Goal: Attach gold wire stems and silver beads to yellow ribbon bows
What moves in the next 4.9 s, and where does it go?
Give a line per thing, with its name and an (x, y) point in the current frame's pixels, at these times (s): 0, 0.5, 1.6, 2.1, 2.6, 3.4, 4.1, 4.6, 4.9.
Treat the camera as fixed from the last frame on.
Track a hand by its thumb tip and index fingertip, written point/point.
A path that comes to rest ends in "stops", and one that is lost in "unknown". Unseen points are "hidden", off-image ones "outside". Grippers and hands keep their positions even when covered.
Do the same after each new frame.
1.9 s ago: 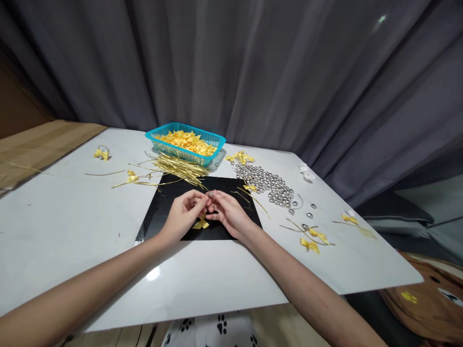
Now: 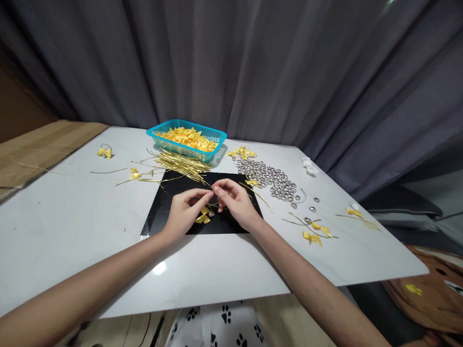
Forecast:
yellow ribbon bow: (204, 216) (204, 216) (214, 203) (214, 201) (213, 209) (205, 197) (204, 189) (210, 193) (215, 210)
gold thread with needle: (215, 203) (227, 185) (305, 145) hidden hidden (289, 162) (245, 197) (239, 201) (242, 195)
left hand: (213, 195)/(214, 196) (214, 199)/(214, 201) (213, 212)/(224, 214) (219, 203)/(224, 188) (218, 206)/(222, 208) (210, 195)/(211, 197) (211, 194)/(204, 192) (213, 200)/(213, 196) (213, 207)/(211, 203)
right hand: (214, 188)/(213, 189) (242, 168)/(243, 171) outside unknown

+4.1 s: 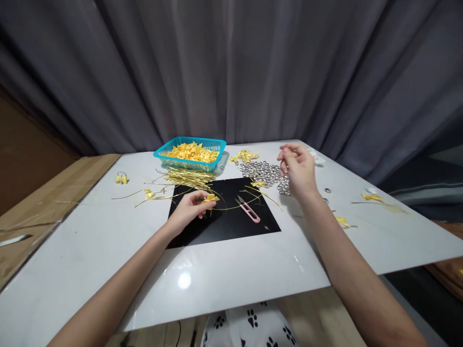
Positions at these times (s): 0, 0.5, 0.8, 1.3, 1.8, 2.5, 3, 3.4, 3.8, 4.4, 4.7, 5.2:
yellow ribbon bow: (211, 199) (217, 202) (225, 217) (215, 208) (216, 203) (214, 201) (216, 211) (221, 217) (217, 209) (212, 203) (218, 210) (218, 206)
gold thread with needle: (251, 200) (246, 205) (248, 199) (268, 188) (266, 193) (267, 193) (254, 218) (254, 200) (235, 215) (218, 215) (234, 223) (231, 219)
left hand: (218, 202)/(212, 202) (221, 208)/(221, 204) (222, 214)/(220, 211) (212, 205)/(209, 205) (214, 202)/(208, 204) (212, 202)/(206, 204) (214, 203)/(210, 204) (220, 211)/(215, 210) (218, 200)/(213, 205) (213, 194)/(209, 201) (220, 199)/(212, 205) (220, 200)/(215, 203)
right hand: (285, 144)/(285, 147) (257, 166)/(257, 168) (262, 164)/(262, 165) (323, 140)/(321, 144) (310, 143)/(308, 148) (323, 138)/(323, 142) (258, 173)/(256, 175) (279, 166)/(274, 167) (229, 199)/(228, 204) (220, 224)/(222, 228) (226, 203)/(226, 207) (221, 206)/(220, 208)

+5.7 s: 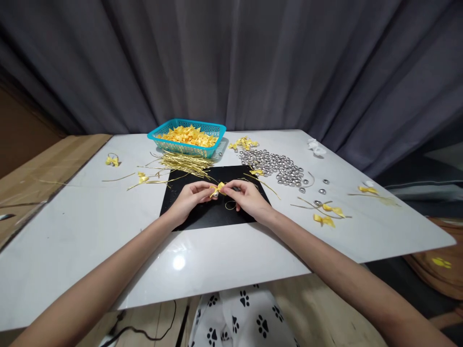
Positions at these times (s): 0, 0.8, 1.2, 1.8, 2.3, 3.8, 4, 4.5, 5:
gold thread with needle: (229, 205) (256, 194) (268, 189) (230, 204) (229, 204) (230, 203) (230, 204) hidden hidden
right hand: (222, 188)/(222, 191) (310, 138)/(303, 141) (338, 127)/(340, 124) (228, 194)/(222, 195) (230, 194)/(226, 198) (230, 195)/(227, 199) (230, 196)/(227, 200) (230, 199)/(228, 203) (227, 196)/(224, 199)

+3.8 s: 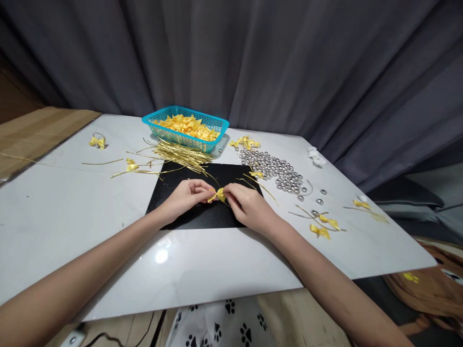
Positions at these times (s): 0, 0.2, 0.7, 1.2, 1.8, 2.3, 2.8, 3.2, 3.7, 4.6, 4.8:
yellow ribbon bow: (218, 195) (219, 195) (218, 195) (219, 189) (223, 187) (224, 191) (221, 187) (223, 188) (221, 186) (221, 196) (223, 195)
gold thread with needle: (226, 204) (226, 204) hidden hidden hidden hidden hidden (221, 206) (229, 206) (275, 177) (289, 172)
left hand: (217, 193)/(215, 194) (218, 193)/(215, 194) (219, 194)/(218, 195) (220, 192)/(219, 193) (213, 202)/(225, 198) (214, 205)/(225, 202) (212, 202)/(221, 199) (213, 202)/(221, 200) (211, 200)/(219, 198) (214, 201)/(218, 206) (213, 201)/(218, 206)
right hand: (228, 196)/(224, 199) (228, 196)/(224, 200) (227, 199)/(225, 204) (225, 196)/(221, 199) (225, 197)/(222, 204) (225, 200)/(223, 210) (221, 200)/(220, 204) (225, 198)/(222, 206) (228, 194)/(227, 186) (342, 132)/(354, 133) (358, 132)/(403, 127)

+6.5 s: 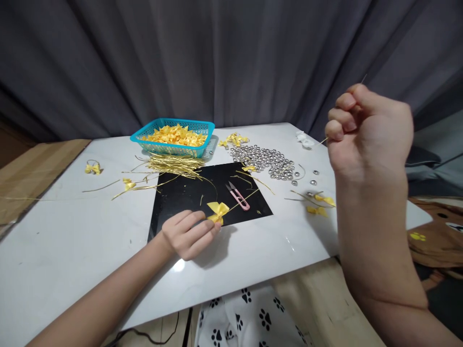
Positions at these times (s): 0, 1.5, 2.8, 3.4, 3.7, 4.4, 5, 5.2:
yellow ribbon bow: (218, 212) (215, 197) (212, 198) (215, 200) (214, 196) (212, 195) (214, 202) (216, 203)
gold thread with needle: (276, 176) (232, 198) (254, 199) (262, 190) (247, 195) (245, 207) (268, 178) (253, 193)
left hand: (219, 222)/(212, 231) (215, 196)/(204, 201) (205, 204)/(205, 208) (210, 207)/(208, 208) (214, 196)/(211, 200) (219, 201)/(215, 195) (220, 207)/(216, 194) (220, 208)/(217, 200)
right hand: (345, 94)/(365, 103) (219, 183)/(229, 185) (290, 209)/(318, 206) (309, 180)/(328, 193) (256, 172)/(260, 164) (215, 193)/(220, 195) (326, 118)/(335, 95) (270, 162)/(265, 152)

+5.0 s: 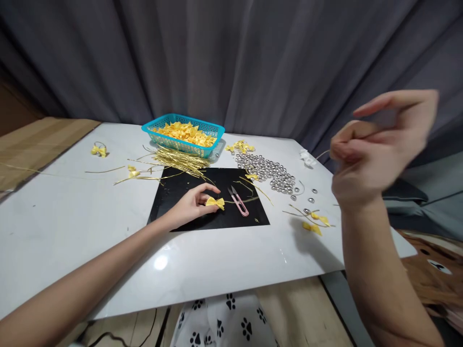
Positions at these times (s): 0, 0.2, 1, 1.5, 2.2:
yellow ribbon bow: (216, 202) (218, 204) (221, 207) (222, 214) (216, 203)
gold thread with needle: (275, 188) (255, 200) (258, 216) (279, 207) hidden
left hand: (221, 208)/(219, 195) (222, 209)/(219, 202) (220, 207)/(219, 199) (220, 216)/(221, 205) (217, 199)/(214, 200)
right hand: (339, 142)/(350, 123) (276, 174)/(273, 162) (286, 194)/(276, 179) (348, 157)/(361, 180) (218, 205)/(223, 208)

